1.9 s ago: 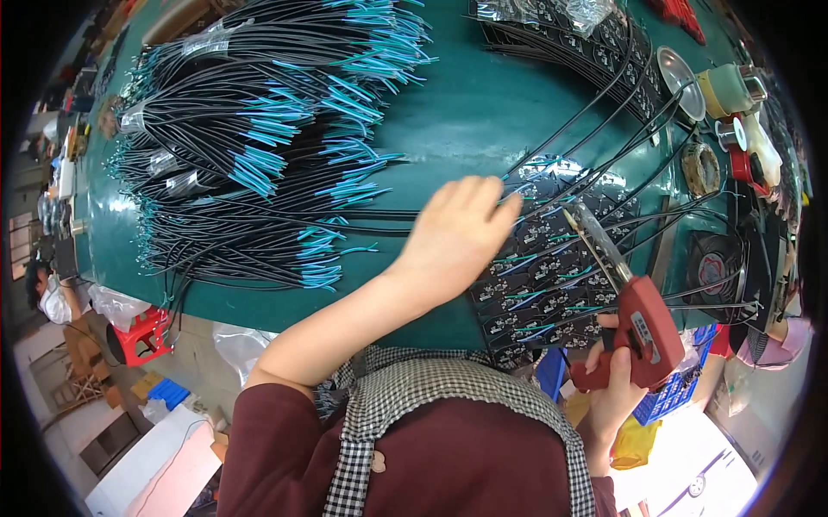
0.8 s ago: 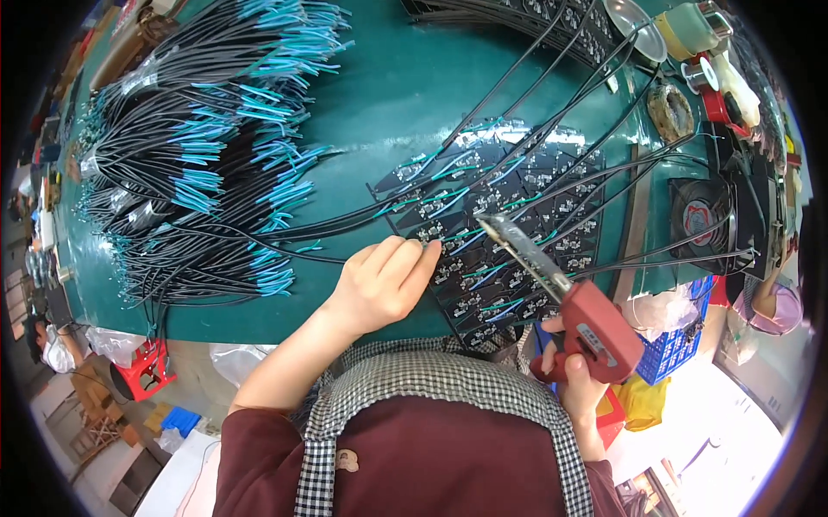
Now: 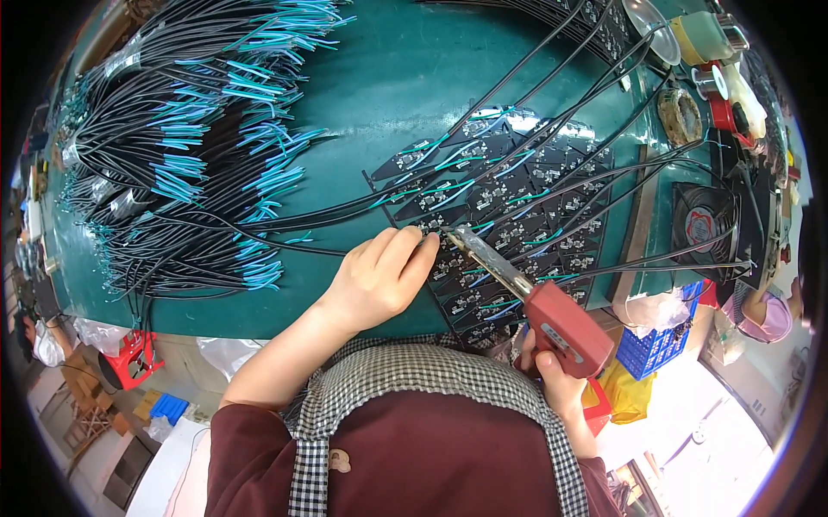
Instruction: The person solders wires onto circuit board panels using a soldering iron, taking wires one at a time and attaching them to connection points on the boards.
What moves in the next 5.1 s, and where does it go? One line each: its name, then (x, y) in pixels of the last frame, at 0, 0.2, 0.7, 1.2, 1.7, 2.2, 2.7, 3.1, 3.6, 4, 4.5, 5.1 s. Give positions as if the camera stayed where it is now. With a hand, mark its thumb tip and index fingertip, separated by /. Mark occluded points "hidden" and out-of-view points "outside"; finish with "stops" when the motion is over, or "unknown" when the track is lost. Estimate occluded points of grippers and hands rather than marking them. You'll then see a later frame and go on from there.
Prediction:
red soldering gun: (549, 310) (543, 311) (556, 305) (550, 297) (546, 302) (593, 295) (619, 291) (615, 288) (608, 283) (600, 287) (589, 275) (599, 283)
black cable with blue and green leads: (282, 246) (283, 244) (282, 243) (282, 241) (279, 238) (297, 237) stops
black cable with blue and green leads: hidden hidden hidden hidden hidden (207, 220) (275, 222) (325, 220) (340, 223) stops
left hand: (414, 256)/(428, 236) (415, 256)/(430, 233) (419, 250)/(429, 232) (418, 235)/(427, 223) (416, 235)/(427, 221) (296, 190)/(292, 178) (417, 212)/(423, 202) (463, 211)/(477, 197) (465, 224)/(487, 203) (463, 220)/(485, 200) (461, 214)/(482, 190) (467, 218)/(483, 193)
right hand: (539, 355)/(532, 326) (532, 356)/(532, 324) (542, 357)/(541, 305) (534, 347)/(534, 301) (527, 349)/(531, 313) (582, 346)/(575, 294) (605, 341)/(600, 286) (605, 342)/(601, 282) (598, 336)/(594, 282) (581, 336)/(583, 294) (577, 324)/(575, 285) (587, 334)/(587, 286)

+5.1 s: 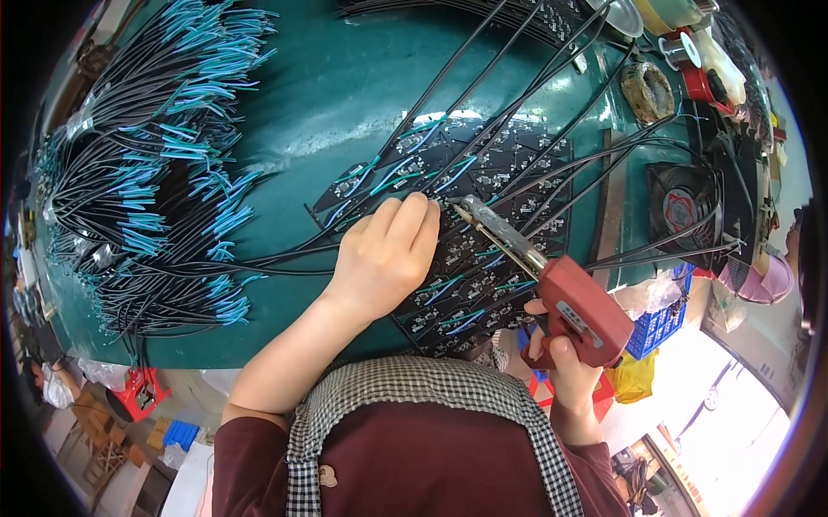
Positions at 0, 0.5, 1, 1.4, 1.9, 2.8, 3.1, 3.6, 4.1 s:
red soldering gun: (564, 286) (561, 291) (580, 282) (590, 299) (590, 323) (526, 345) (521, 346) (543, 347) (537, 338)
black cable with blue and green leads: hidden hidden hidden hidden (169, 304) (265, 306) stops
left hand: (417, 234)/(430, 207) (424, 238)/(436, 215) (418, 244)/(431, 219) (276, 185)/(269, 166) (282, 232)/(281, 220) (386, 304)/(406, 293) (387, 307)/(405, 292) (387, 304)/(406, 291) (397, 297)/(400, 291)
right hand: (552, 342)/(553, 289) (537, 348)/(549, 307) (569, 342)/(571, 289) (580, 351)/(586, 301) (573, 371)/(582, 321) (515, 390)/(510, 354) (512, 386)/(511, 353) (525, 400)/(531, 338) (517, 389)/(522, 332)

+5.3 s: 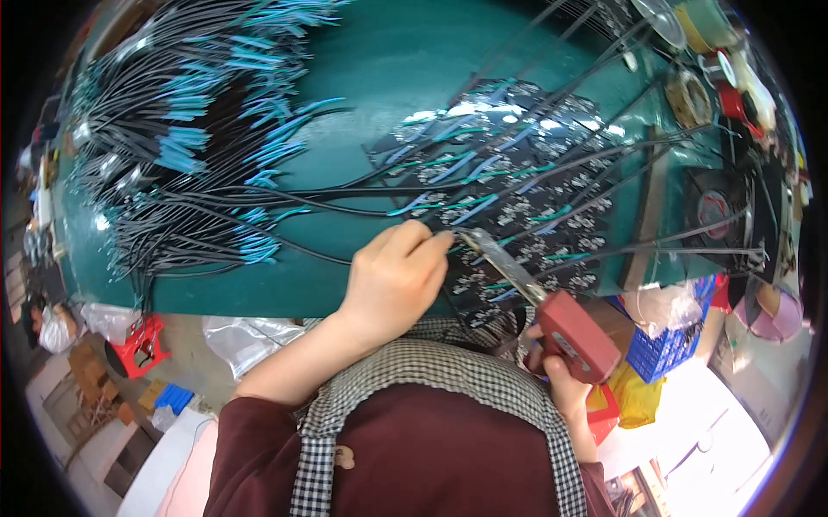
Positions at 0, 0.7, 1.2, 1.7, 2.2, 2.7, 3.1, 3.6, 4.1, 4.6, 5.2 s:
red soldering gun: (560, 315) (571, 318) (576, 317) (607, 319) (632, 319) (613, 305) (604, 302) (613, 315) (602, 319) (622, 318) (625, 329)
black cable with blue and green leads: (298, 247) (300, 244) (300, 246) (319, 250) stops
black cable with blue and green leads: hidden hidden hidden (237, 168) (325, 230) (332, 232) (333, 232) (335, 232) (339, 227) (338, 233) (357, 229)
left hand: (439, 250)/(451, 238) (441, 252)/(454, 239) (438, 256)/(450, 238) (329, 118)/(331, 100) (478, 238)/(508, 205) (483, 228)/(510, 211) (484, 231)/(507, 208) (484, 228)/(508, 210) (488, 242)/(517, 220) (494, 246)/(515, 222) (291, 156)/(281, 146)
right hand: (541, 364)/(542, 320) (554, 367)/(555, 317) (558, 370)/(562, 310) (593, 367)/(590, 310) (618, 369)/(620, 308) (601, 351)/(597, 299) (581, 349)/(587, 305) (597, 359)/(602, 305) (570, 365)/(591, 319) (602, 357)/(606, 316) (605, 371)/(613, 325)

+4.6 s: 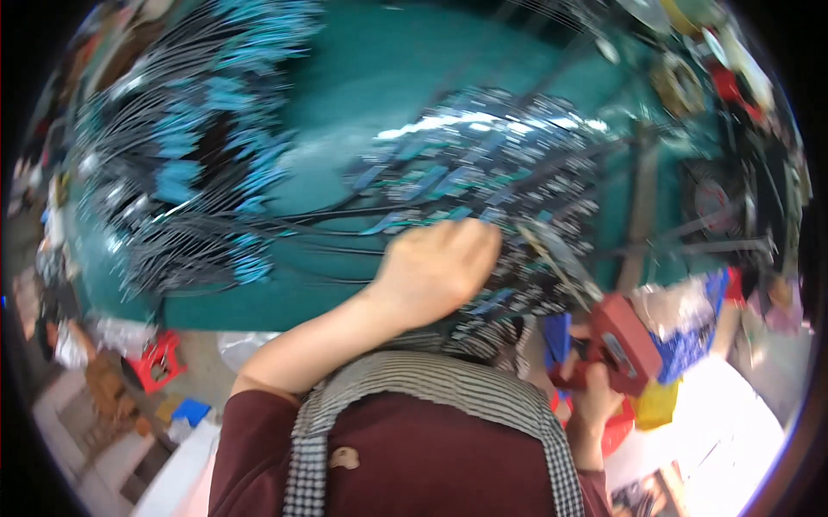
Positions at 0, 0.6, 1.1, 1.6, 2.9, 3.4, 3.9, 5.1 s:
red soldering gun: (615, 322) (618, 334) (593, 360) (565, 371) (561, 361) (554, 360) (594, 349) (605, 355)
black cable with blue and green leads: (326, 249) (344, 247) stops
black cable with blue and green leads: hidden (204, 222) (322, 246) (319, 250) (317, 248) (318, 248) (323, 264) (323, 264)
left hand: (473, 256)/(492, 230) (279, 180)/(269, 172) (432, 312)/(448, 299) (436, 311)/(452, 294) (439, 292)/(448, 282) (441, 295)/(446, 282) (379, 235)/(379, 226) (485, 287)/(509, 266)
right hand: (593, 364)/(600, 320) (595, 379)/(608, 330) (573, 410)/(583, 349) (552, 414)/(553, 363) (537, 406)/(555, 346) (527, 403)/(548, 348) (572, 396)/(576, 346) (576, 400)/(596, 345)

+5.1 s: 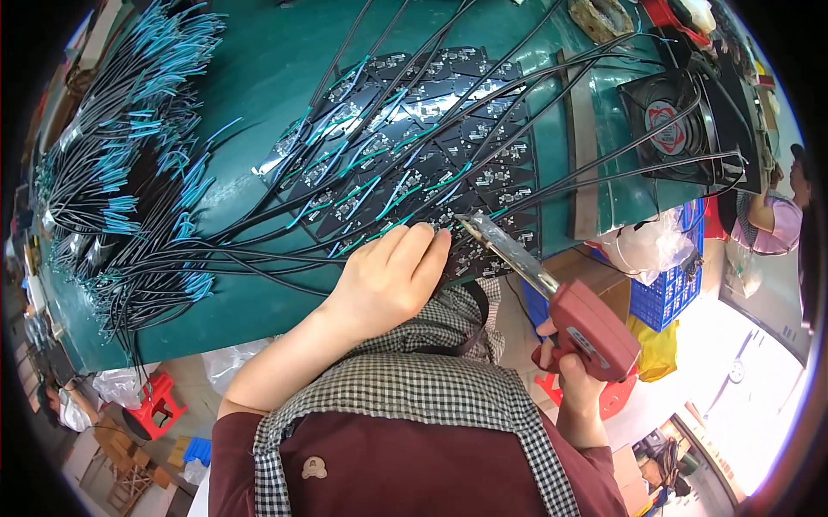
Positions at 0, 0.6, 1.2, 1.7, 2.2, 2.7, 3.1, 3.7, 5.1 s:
red soldering gun: (576, 308) (572, 304) (581, 289) (566, 287) (575, 293) (578, 285) (567, 284) (600, 288) (544, 351)
left hand: (422, 261)/(441, 232) (423, 261)/(444, 229) (428, 237)/(437, 223) (429, 239)/(432, 222) (423, 235)/(431, 219) (428, 235)/(436, 220) (433, 237)/(441, 220) (324, 171)/(322, 153) (403, 322)/(414, 300)
right hand: (554, 364)/(564, 299) (552, 356)/(566, 296) (571, 347)/(571, 281) (552, 345)/(552, 289) (552, 348)/(560, 286) (564, 337)/(565, 287) (550, 337)/(555, 294) (589, 338)/(588, 286) (538, 396)/(530, 340)

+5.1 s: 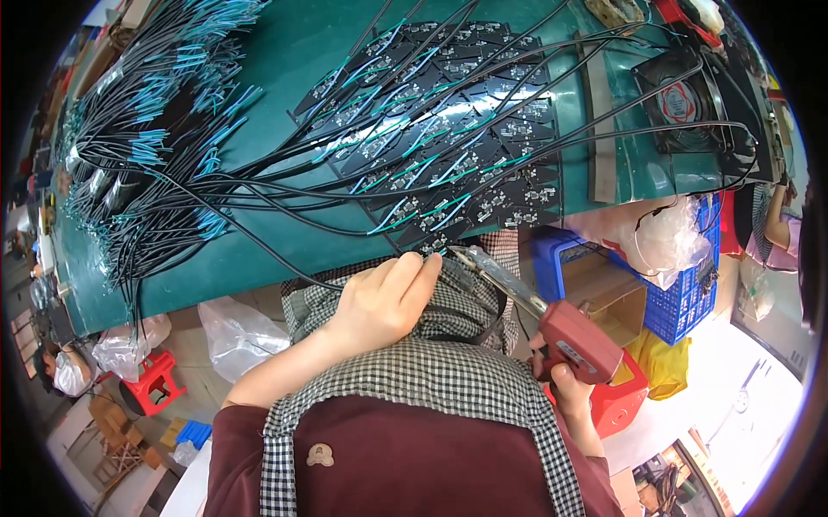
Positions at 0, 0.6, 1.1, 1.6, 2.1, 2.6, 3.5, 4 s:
red soldering gun: (564, 324) (566, 324) (562, 316) (553, 315) (589, 309) (595, 300) (601, 307) (583, 312)
black cable with blue and green leads: hidden hidden hidden hidden hidden (177, 166) (307, 205) hidden
left hand: (418, 282)/(432, 256) (419, 280)/(431, 255) (422, 261)/(428, 247) (421, 260)/(426, 245) (425, 258)/(432, 246) (243, 107)/(241, 98) (465, 242)/(486, 216) unknown
right hand: (558, 370)/(549, 316) (554, 371)/(548, 316) (552, 366)/(549, 305) (536, 362)/(544, 306) (571, 359)/(568, 300) (583, 347)/(579, 291) (588, 350)/(590, 295) (557, 351)/(569, 304)

